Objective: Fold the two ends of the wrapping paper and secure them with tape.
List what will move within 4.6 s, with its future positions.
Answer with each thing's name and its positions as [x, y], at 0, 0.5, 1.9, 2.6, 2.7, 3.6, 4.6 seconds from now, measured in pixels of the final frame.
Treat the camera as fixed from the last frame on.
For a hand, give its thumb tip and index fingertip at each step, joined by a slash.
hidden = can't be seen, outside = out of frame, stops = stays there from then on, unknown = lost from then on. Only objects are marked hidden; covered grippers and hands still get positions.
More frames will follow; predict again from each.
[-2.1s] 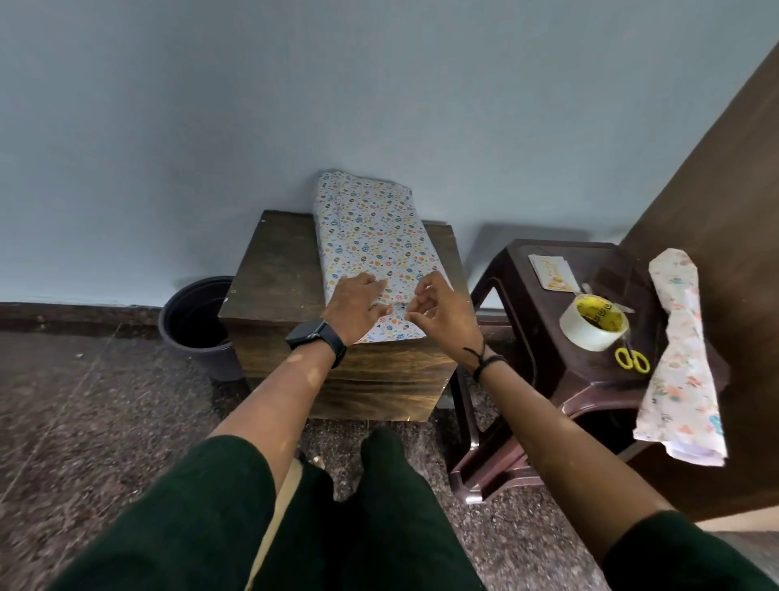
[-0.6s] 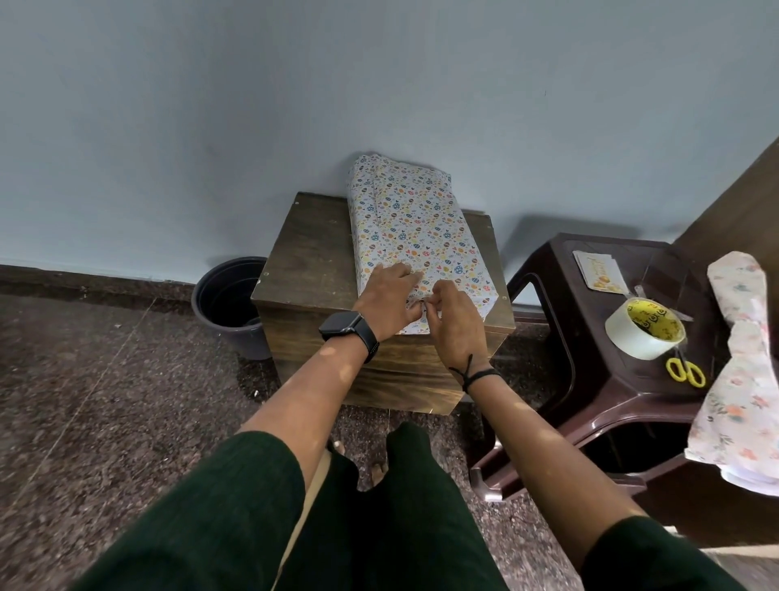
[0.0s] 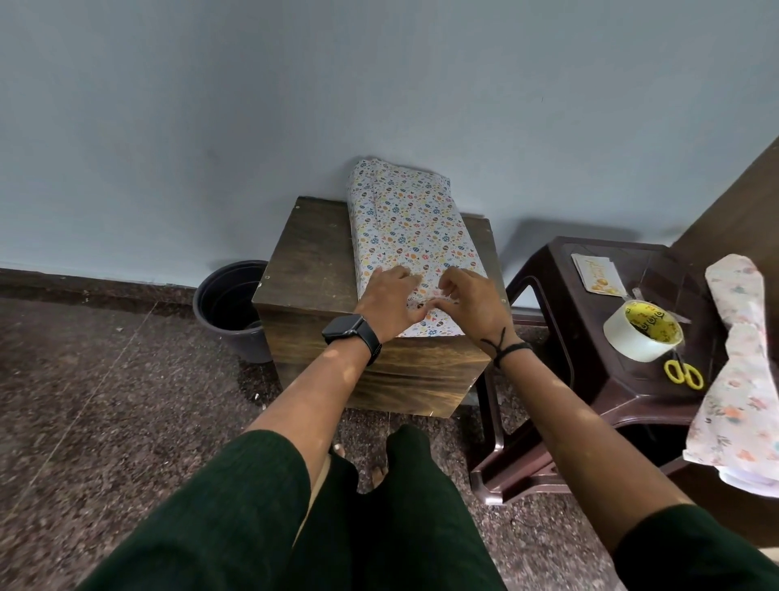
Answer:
box wrapped in floral paper: [414, 241] [413, 243] [412, 241] [410, 245] [411, 244] [415, 262] [411, 263]
left hand: [430, 301]/[420, 271] [428, 297]/[419, 271] [425, 297]/[411, 274] [394, 308]/[425, 267] [402, 313]/[423, 277] [391, 310]/[368, 269] [301, 268]/[328, 240]
right hand: [433, 301]/[444, 292] [432, 298]/[437, 288] [445, 316]/[425, 286] [460, 311]/[445, 265] [458, 323]/[447, 273] [430, 315]/[418, 275] [368, 286]/[381, 251]

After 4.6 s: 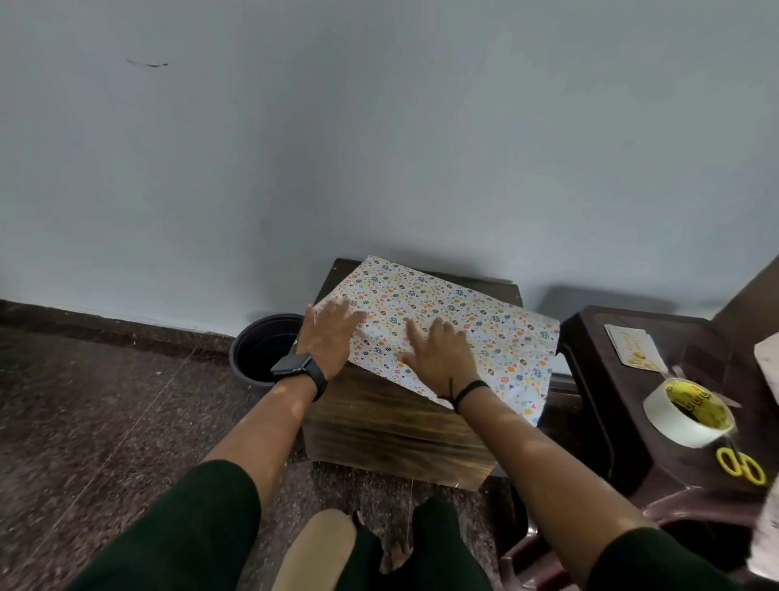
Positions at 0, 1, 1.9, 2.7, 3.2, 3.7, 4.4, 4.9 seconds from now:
left hand: [336, 330]/[363, 304] [391, 312]/[382, 307] [394, 336]/[392, 318] [399, 338]/[394, 316] [413, 340]/[393, 316] [395, 352]/[401, 364] [421, 339]/[402, 351] [377, 340]/[376, 354]
right hand: [399, 350]/[412, 316] [460, 329]/[468, 315] [374, 386]/[389, 408] [449, 424]/[454, 414] [449, 379]/[445, 371] [421, 370]/[420, 368] [427, 379]/[416, 399] [408, 386]/[404, 386]

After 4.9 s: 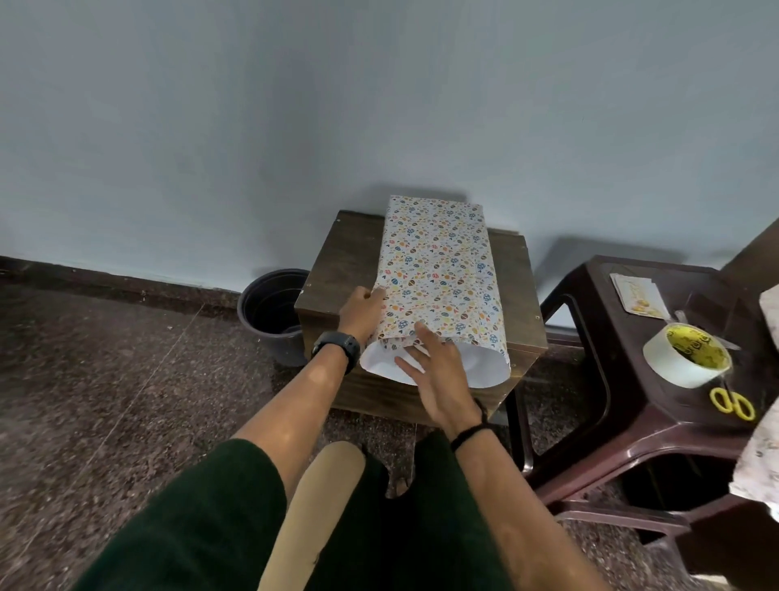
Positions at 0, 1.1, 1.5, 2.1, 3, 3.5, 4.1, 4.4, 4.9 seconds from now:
left hand: [382, 287]/[381, 302] [410, 300]/[389, 304] [415, 302]/[385, 288] [487, 344]/[458, 291] [461, 344]/[470, 301] [458, 349]/[468, 293] [466, 339]/[468, 294] [466, 340]/[466, 297] [478, 347]/[464, 316]
right hand: [413, 329]/[409, 329] [488, 354]/[503, 319] [479, 347]/[477, 332] [458, 343]/[483, 318] [493, 302]/[481, 307] [478, 303]/[481, 308] [476, 286]/[487, 265] [483, 298]/[496, 302] [469, 325]/[470, 327]

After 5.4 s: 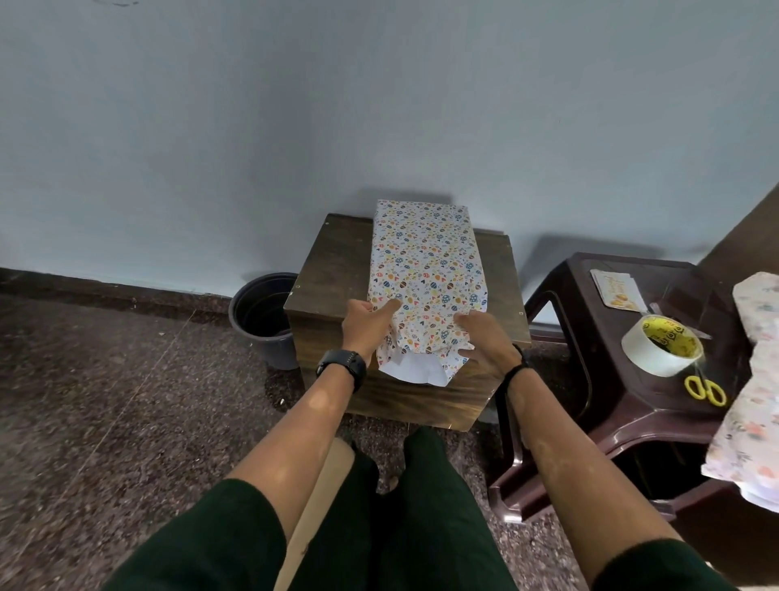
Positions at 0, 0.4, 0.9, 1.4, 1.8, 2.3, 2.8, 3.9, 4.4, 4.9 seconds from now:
left hand: [401, 296]/[377, 305] [377, 294]/[368, 301] [382, 287]/[378, 290] [375, 304]/[367, 301] [378, 300]/[379, 311] [425, 373]/[387, 306] [407, 345]/[378, 307] [393, 368]/[387, 312] [428, 363]/[409, 316] [422, 301]/[423, 316]
right hand: [453, 317]/[452, 322] [461, 317]/[456, 315] [465, 314]/[458, 313] [463, 316]/[458, 313] [474, 312]/[465, 309] [476, 303]/[487, 296] [454, 332]/[472, 288] [482, 327]/[477, 308] [485, 334]/[483, 310] [474, 334]/[478, 325]

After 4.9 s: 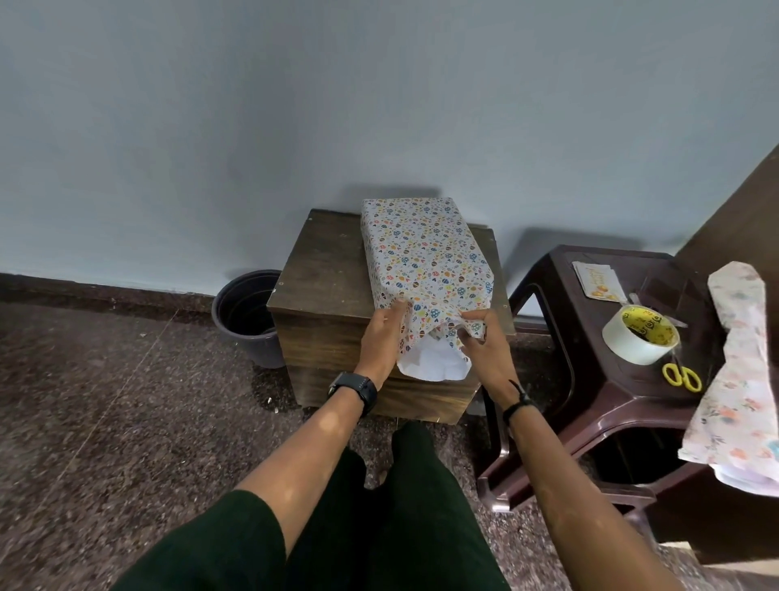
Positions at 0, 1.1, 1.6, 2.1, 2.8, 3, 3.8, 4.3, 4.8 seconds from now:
left hand: [405, 296]/[407, 311] [419, 307]/[414, 309] [406, 290]/[404, 301] [402, 295]/[391, 292] [401, 298]/[390, 297] [400, 298]/[393, 297] [404, 302]/[397, 308] [408, 298]/[402, 309] [420, 312]/[405, 317]
right hand: [458, 328]/[462, 319] [482, 302]/[492, 292] [473, 283]/[477, 294] [468, 286]/[467, 296] [466, 278]/[462, 294] [467, 280]/[459, 292] [457, 290]/[465, 305] [458, 290]/[461, 305] [456, 291]/[459, 310]

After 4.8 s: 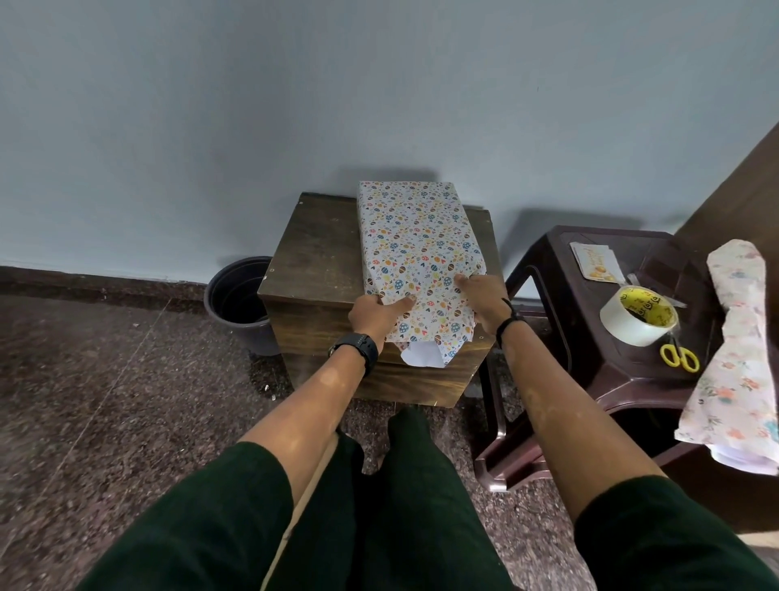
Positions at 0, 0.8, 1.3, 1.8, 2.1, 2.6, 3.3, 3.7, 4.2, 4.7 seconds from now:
left hand: [414, 297]/[398, 302] [394, 289]/[396, 289] [396, 289]/[392, 295] [401, 287]/[386, 249] [448, 280]/[459, 259] [448, 267]/[464, 256] [450, 265]/[462, 258] [458, 275]/[466, 262] [422, 263]/[431, 251] [375, 270]/[383, 264]
right hand: [450, 275]/[454, 294] [448, 284]/[444, 285] [443, 296]/[439, 297] [450, 289]/[471, 277] [461, 279]/[458, 277] [436, 346]/[464, 297] [463, 324]/[461, 322] [483, 330]/[489, 287] [445, 331]/[444, 287] [416, 322]/[418, 306]

